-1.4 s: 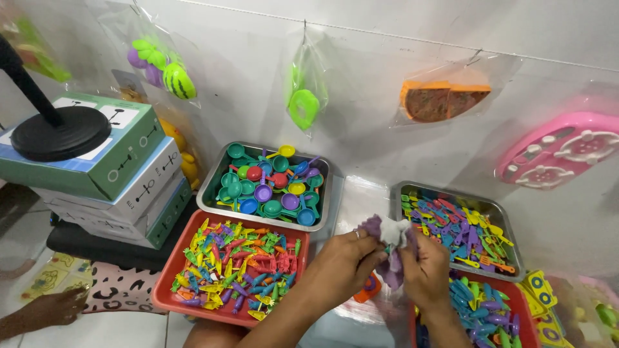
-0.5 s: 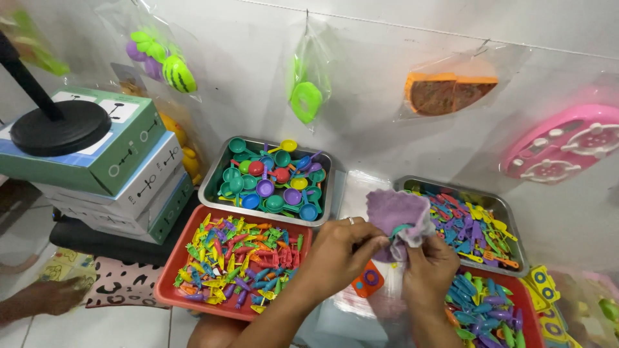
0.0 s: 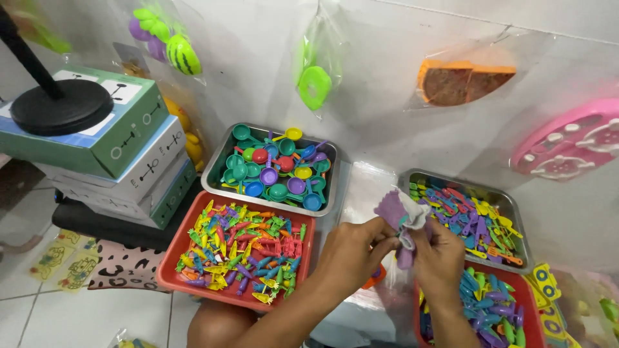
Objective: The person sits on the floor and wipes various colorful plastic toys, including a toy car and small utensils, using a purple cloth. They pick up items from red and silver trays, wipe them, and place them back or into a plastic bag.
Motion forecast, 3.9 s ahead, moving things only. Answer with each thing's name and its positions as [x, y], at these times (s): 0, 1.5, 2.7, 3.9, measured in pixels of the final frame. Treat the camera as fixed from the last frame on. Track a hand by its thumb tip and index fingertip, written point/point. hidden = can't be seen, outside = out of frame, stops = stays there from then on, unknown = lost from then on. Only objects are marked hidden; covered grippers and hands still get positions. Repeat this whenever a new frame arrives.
purple cloth: [402, 218] [465, 205] [382, 231] [389, 248]
teal toy pan: [403, 222] [381, 235] stops
left hand: [393, 242]/[390, 239] [249, 240]/[252, 236] [371, 254]/[366, 235] [373, 244]/[378, 242]
right hand: [414, 227]/[407, 221] [487, 222]/[474, 206] [428, 241]/[395, 233] [392, 255]/[388, 245]

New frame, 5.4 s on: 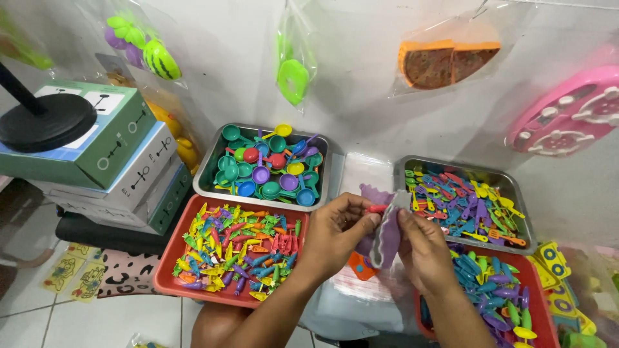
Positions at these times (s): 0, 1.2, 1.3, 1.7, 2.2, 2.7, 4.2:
purple cloth: [385, 228] [601, 238] [606, 238] [618, 244] [616, 245] [605, 248] [421, 246]
small red toy piece: [376, 208] [365, 216] stops
left hand: [377, 221]/[376, 213] [442, 268]/[447, 263] [459, 266]/[464, 260] [464, 257]/[469, 253] [442, 258]/[463, 250] [482, 258]/[485, 265] [411, 245]/[412, 237]
right hand: [406, 216]/[392, 221] outside outside outside outside outside [419, 238]/[412, 219]

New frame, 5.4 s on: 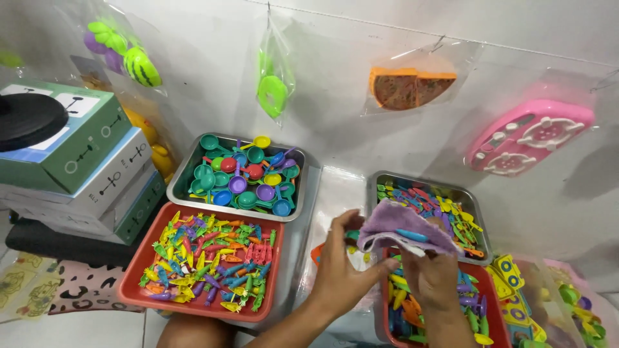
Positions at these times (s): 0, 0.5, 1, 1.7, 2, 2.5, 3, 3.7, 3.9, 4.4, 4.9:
purple cloth: [406, 230] [384, 246] [389, 250] [379, 250] [379, 247] [376, 249] [379, 240] [362, 235] [356, 239] [361, 239] [354, 242]
blue two-pronged toy piece: [411, 235] hidden hidden hidden hidden hidden [381, 239] [377, 238] [378, 238] [382, 239] [381, 243]
left hand: [390, 262]/[359, 216] [381, 256]/[377, 244] [382, 255]/[386, 247] [379, 258]/[373, 249] [376, 253]/[371, 250] [370, 243]/[361, 253] [369, 250]/[372, 235] [372, 253]/[374, 239] [369, 243]/[370, 237] [358, 247]/[365, 244] [367, 240]/[365, 239]
right hand: [406, 248]/[417, 225] [387, 260]/[390, 244] [390, 261]/[398, 254] [388, 254]/[384, 248] [389, 252]/[386, 246] [387, 242]/[383, 236] [384, 251]/[386, 236] [381, 255]/[388, 239] [381, 255]/[381, 239] [385, 250]/[388, 240] [372, 258]/[370, 242]

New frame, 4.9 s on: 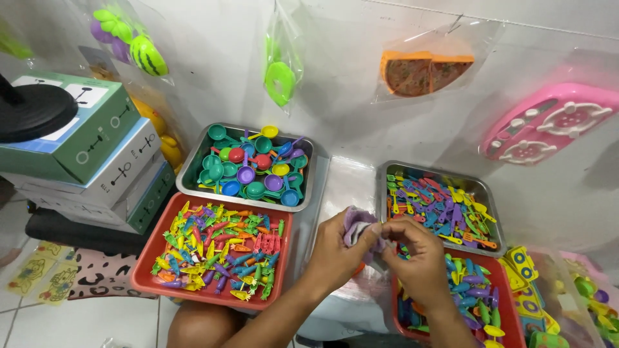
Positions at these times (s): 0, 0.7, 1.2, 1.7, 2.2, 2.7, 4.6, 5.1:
left hand: [376, 230]/[375, 229] [380, 241]/[380, 236] [381, 243]/[383, 238] [371, 240]/[374, 232] [362, 259]/[363, 231] [366, 257]/[371, 236] unknown
right hand: [382, 249]/[379, 232] [390, 252]/[391, 241] [384, 254]/[383, 243] [394, 245]/[395, 240] [394, 247]/[393, 239] [403, 246]/[397, 229] outside [604, 306]/[607, 310]

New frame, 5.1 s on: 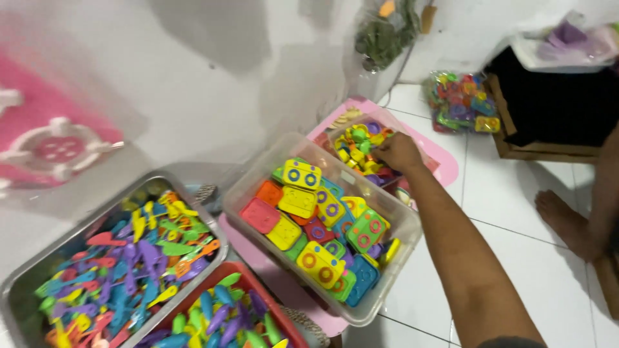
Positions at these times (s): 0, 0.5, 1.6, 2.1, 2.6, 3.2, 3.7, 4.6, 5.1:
purple toy pot: hidden [247, 232] outside outside outside outside outside outside outside
right hand: [375, 153]/[380, 151] [258, 245]/[258, 224] outside outside outside outside outside outside outside

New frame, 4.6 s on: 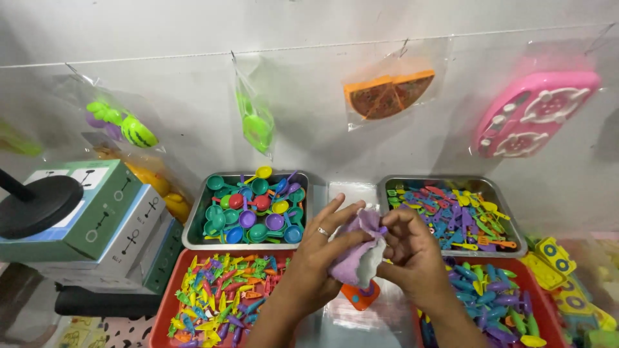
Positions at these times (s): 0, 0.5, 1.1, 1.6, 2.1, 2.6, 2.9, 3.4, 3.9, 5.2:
purple cloth: [358, 251] [368, 245] [361, 249] [364, 239] [365, 247] [366, 259] [358, 235] [362, 261] [362, 262] [300, 218]
purple toy pot: [380, 230] [381, 222] [373, 219] [380, 214] [380, 232] [389, 230] [395, 229] [375, 242] [383, 231] [367, 251]
left hand: [357, 263]/[371, 240] [353, 256]/[371, 230] [349, 265]/[366, 231] [354, 265]/[382, 221] [358, 264]/[378, 245] [361, 274]/[370, 255] [342, 244]/[351, 232] [351, 242]/[367, 241] [349, 244]/[365, 239] [270, 198]/[293, 197]
right hand: [377, 272]/[385, 224] [386, 255]/[381, 223] [378, 248]/[372, 212] [377, 245]/[380, 208] [377, 261]/[377, 224] [376, 273]/[378, 233] [394, 249]/[404, 214] [364, 260]/[369, 221] [374, 245]/[379, 216] [365, 260]/[370, 225]

